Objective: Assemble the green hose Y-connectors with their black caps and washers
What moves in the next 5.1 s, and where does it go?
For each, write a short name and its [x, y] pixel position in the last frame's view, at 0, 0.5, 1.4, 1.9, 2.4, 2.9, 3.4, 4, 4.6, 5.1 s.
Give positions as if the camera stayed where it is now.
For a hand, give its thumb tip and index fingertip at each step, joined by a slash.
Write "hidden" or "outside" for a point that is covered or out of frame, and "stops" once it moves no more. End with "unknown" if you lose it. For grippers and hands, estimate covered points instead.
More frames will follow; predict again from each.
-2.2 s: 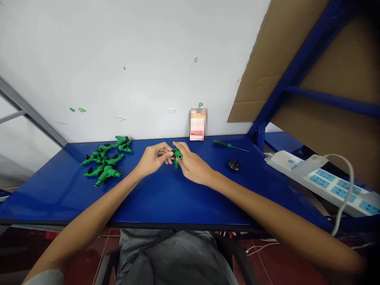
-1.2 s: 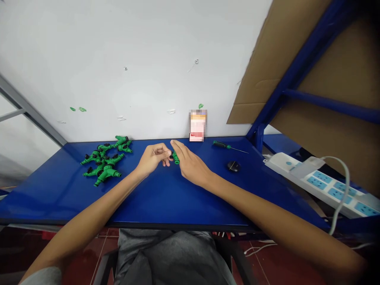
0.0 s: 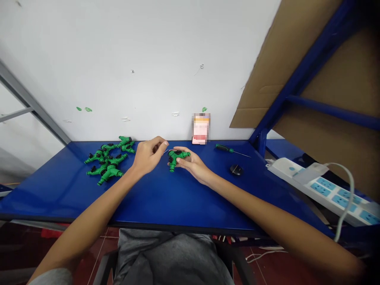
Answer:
green hose Y-connector: [176, 157] [175, 159] [175, 160] [175, 160] [176, 153] [174, 152] [169, 157] [172, 164] [174, 160] [174, 160]
small red and purple screwdriver: [161, 150] hidden hidden hidden hidden hidden hidden [166, 151] [158, 157] [160, 154]
left hand: [167, 143]/[168, 149] [174, 154]/[176, 153] [174, 154]/[175, 154] [174, 152]/[173, 150] [173, 146]/[172, 154] [173, 146]/[170, 151] [174, 151]/[172, 153] [175, 156]/[169, 164] [161, 145]/[162, 149] [160, 157]/[163, 160]
right hand: [176, 158]/[173, 148] [174, 160]/[173, 153] [174, 161]/[172, 153] [174, 161]/[171, 153] [177, 155]/[176, 147] [175, 158]/[173, 146] [174, 158]/[174, 158] [177, 171]/[180, 167] [178, 169]/[186, 168] [178, 167]/[187, 167]

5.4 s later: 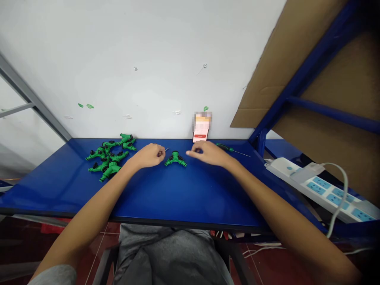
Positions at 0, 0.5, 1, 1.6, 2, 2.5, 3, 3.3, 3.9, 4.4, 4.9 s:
green and black screwdriver: [231, 150] [228, 148] [205, 149] [198, 151] stops
left hand: [161, 157]/[164, 161] [158, 153]/[161, 155] [160, 152]/[163, 154] [160, 151]/[161, 153] [164, 145]/[162, 152] [162, 149]/[160, 151] [162, 153]/[161, 153] [158, 159]/[157, 155] [158, 152]/[155, 153] [159, 157]/[155, 157] [170, 158]/[169, 158]
right hand: [187, 154]/[194, 157] [223, 151]/[223, 145] [200, 153]/[198, 149] [195, 153]/[192, 150] [187, 155]/[183, 150] [179, 165]/[180, 159] [180, 165]/[180, 159] [179, 166]/[181, 160] stops

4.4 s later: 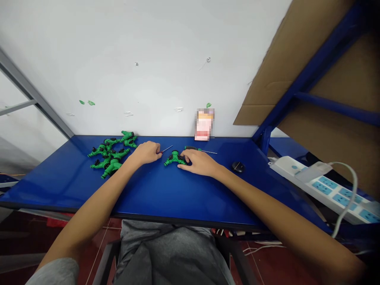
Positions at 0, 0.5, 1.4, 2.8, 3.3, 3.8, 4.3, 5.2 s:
left hand: [160, 154]/[157, 155] [172, 156]/[171, 156] [159, 150]/[163, 146] [154, 144]/[158, 144] [157, 149]/[156, 149] [156, 153]/[156, 150] [166, 156]/[178, 150] [169, 157]/[175, 154]
right hand: [179, 166]/[182, 160] [180, 166]/[182, 160] [189, 154]/[186, 150] [180, 164]/[176, 150] [181, 162]/[178, 152] [188, 161]/[188, 159] stops

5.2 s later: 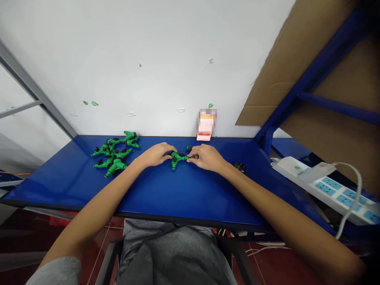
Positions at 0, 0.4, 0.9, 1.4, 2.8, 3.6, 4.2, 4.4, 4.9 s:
green hose Y-connector: [176, 158] [174, 157] [174, 157] [174, 158] [176, 147] [179, 148] [178, 149] [177, 152] [177, 157]
left hand: [171, 157]/[177, 154] [168, 156]/[173, 153] [169, 156]/[175, 153] [166, 156]/[176, 152] [173, 152]/[173, 144] [176, 154]/[171, 146] [176, 155]/[171, 147] [173, 157]/[171, 149] [172, 161]/[171, 155]
right hand: [188, 160]/[188, 160] [189, 153]/[189, 150] [197, 153]/[196, 149] [201, 152]/[199, 149] [180, 165]/[186, 133] [182, 161]/[181, 139] [182, 160]/[182, 142] [181, 163]/[180, 144] [179, 165]/[177, 146]

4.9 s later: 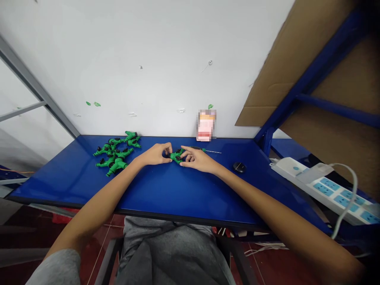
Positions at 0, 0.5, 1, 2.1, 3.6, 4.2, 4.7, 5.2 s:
green hose Y-connector: [122, 154] [122, 154] [122, 154] [122, 154] [121, 154] [122, 154] [133, 154] [133, 153]
left hand: [171, 161]/[170, 155] [156, 149]/[162, 146] [156, 154]/[155, 153] [161, 156]/[159, 155] [131, 147]/[126, 150] [127, 152]/[125, 152] [138, 150]/[137, 151] [151, 145]/[149, 147]

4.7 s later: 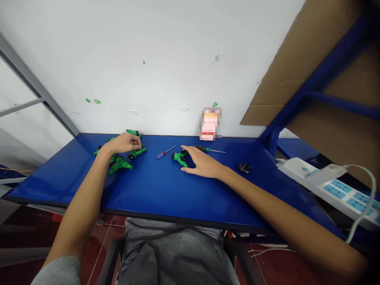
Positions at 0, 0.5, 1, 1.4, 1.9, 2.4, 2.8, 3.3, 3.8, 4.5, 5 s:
green hose Y-connector: [179, 158] [179, 158] [179, 158] [181, 159] [185, 161] [184, 159] [181, 158] [183, 162] [179, 156] [143, 135] [145, 140]
small red and purple screwdriver: [166, 152] [166, 152] [164, 151] [164, 152] [170, 148] [169, 148] [163, 148] [155, 149] [154, 147] stops
left hand: [140, 148]/[139, 149] [154, 143]/[152, 146] [159, 156]/[161, 154] [162, 156]/[162, 153] [173, 161]/[177, 158] [170, 157]/[171, 157] [167, 152]/[168, 153] [183, 158]/[187, 162] [181, 159]/[183, 156] [148, 137]/[151, 132] [139, 158]/[137, 150]
right hand: [181, 170]/[179, 146] [181, 170]/[179, 146] [181, 170]/[179, 146] [181, 169]/[179, 148] [177, 166]/[185, 151] [184, 164]/[184, 152] [181, 163]/[182, 147] [180, 165]/[183, 155] [182, 161]/[185, 153] [185, 159]/[183, 152] [185, 159]/[183, 154]

